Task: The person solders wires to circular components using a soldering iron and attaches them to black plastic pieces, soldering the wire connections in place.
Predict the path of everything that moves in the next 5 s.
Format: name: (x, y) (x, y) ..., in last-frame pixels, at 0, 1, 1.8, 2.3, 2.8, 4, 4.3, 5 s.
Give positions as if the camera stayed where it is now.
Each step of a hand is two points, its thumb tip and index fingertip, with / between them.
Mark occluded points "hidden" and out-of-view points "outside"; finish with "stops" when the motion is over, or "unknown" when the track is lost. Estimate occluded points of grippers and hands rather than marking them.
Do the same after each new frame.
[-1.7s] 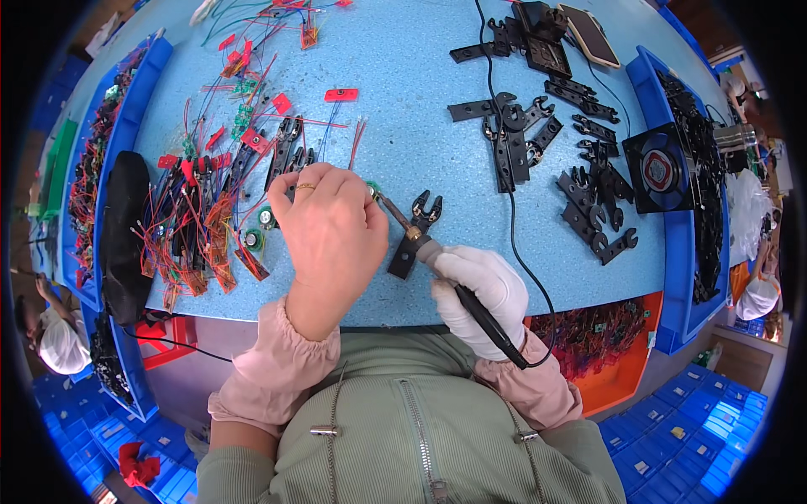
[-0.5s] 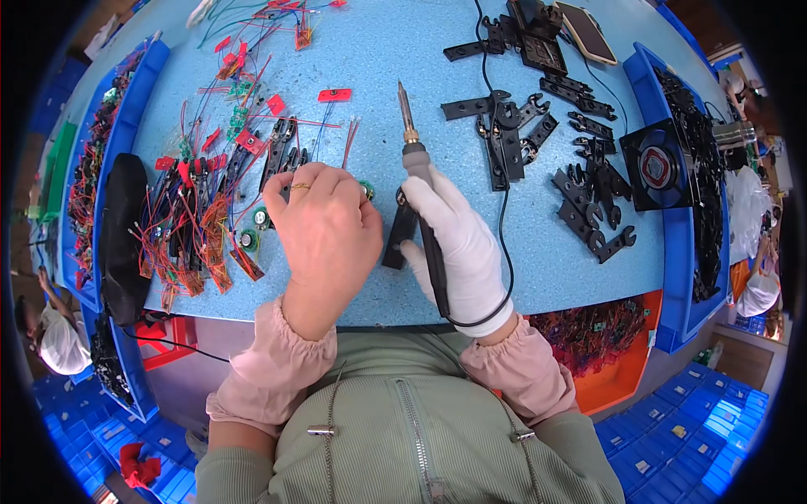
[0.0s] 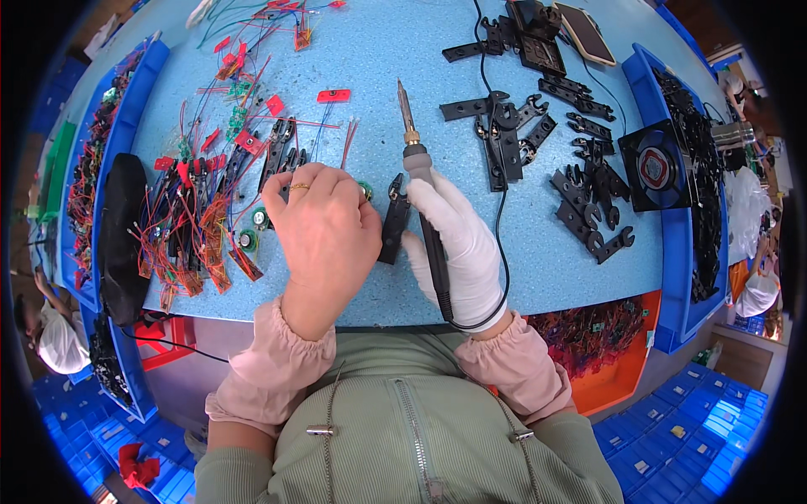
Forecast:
soldering iron with black and grey handle: (422, 192) (440, 192) (446, 197) (452, 198) (449, 195) (427, 157) (430, 164) (446, 192)
orange circuit board with wires, green disc and red tab: (352, 197) hidden (336, 209) (336, 209) (336, 209) (331, 200) (341, 201) (354, 218)
left hand: (354, 207)/(355, 203) (146, 53)/outside (192, 430)/(197, 406) (188, 367)/(202, 363) (292, 171)/(290, 165) (370, 187)/(380, 174) (380, 185)/(388, 180) (386, 199)/(390, 197)
right hand: (414, 242)/(409, 185) (424, 232)/(426, 182) (436, 232)/(439, 182) (436, 235)/(441, 185) (436, 233)/(437, 187) (406, 180)/(402, 152) (407, 186)/(405, 167) (416, 208)/(418, 190)

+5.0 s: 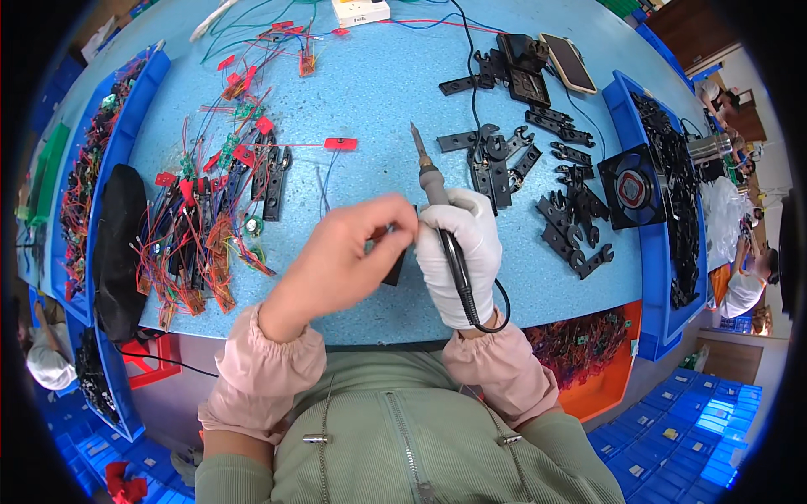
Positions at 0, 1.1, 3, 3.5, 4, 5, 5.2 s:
soldering iron with black and grey handle: (443, 219) (460, 259) (464, 276) hidden hidden (466, 272) (466, 272)
left hand: (389, 226)/(393, 223) (374, 239)/(375, 233) (370, 236)/(372, 234) unknown
right hand: (414, 234)/(418, 217) (451, 286)/(452, 256) (455, 299)/(458, 274) unknown

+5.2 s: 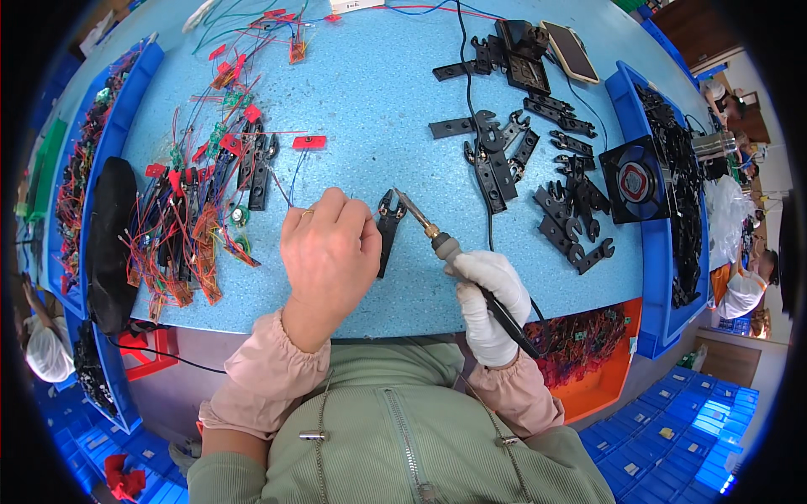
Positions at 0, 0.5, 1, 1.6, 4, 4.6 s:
soldering iron with black and grey handle: (459, 265) (436, 174) (442, 171) (457, 170) (466, 296) (516, 247)
black forked plastic piece: (388, 233) (397, 230) (409, 235) (409, 235) (399, 229) (401, 228)
left hand: (358, 222)/(358, 225) (373, 226)/(384, 211) (385, 229)/(401, 215) (386, 225)/(402, 215) (384, 241)/(390, 241) (384, 240)/(391, 240)
right hand: (453, 288)/(453, 263) (419, 207)/(415, 154) (418, 201)/(422, 135) (426, 203)/(430, 141) (464, 317)/(463, 297) (524, 266)/(514, 235)

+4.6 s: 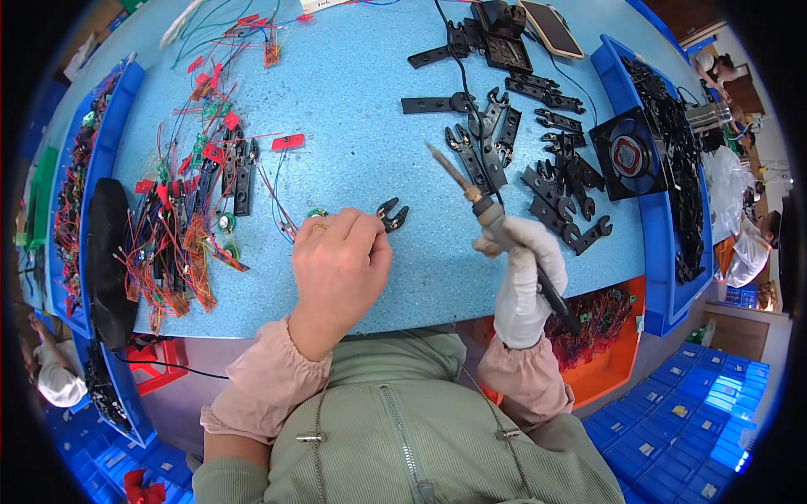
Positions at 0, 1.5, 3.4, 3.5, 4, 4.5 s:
soldering iron with black and grey handle: (501, 231) (491, 271) (543, 25) stops
black forked plastic piece: (386, 220) hidden (387, 222) (388, 221) (389, 220) (376, 235)
right hand: (512, 249)/(500, 218) (492, 278)/(481, 262) (488, 232)/(477, 187) (498, 241)/(493, 200) (531, 224)/(532, 198) (385, 306)/(370, 280)

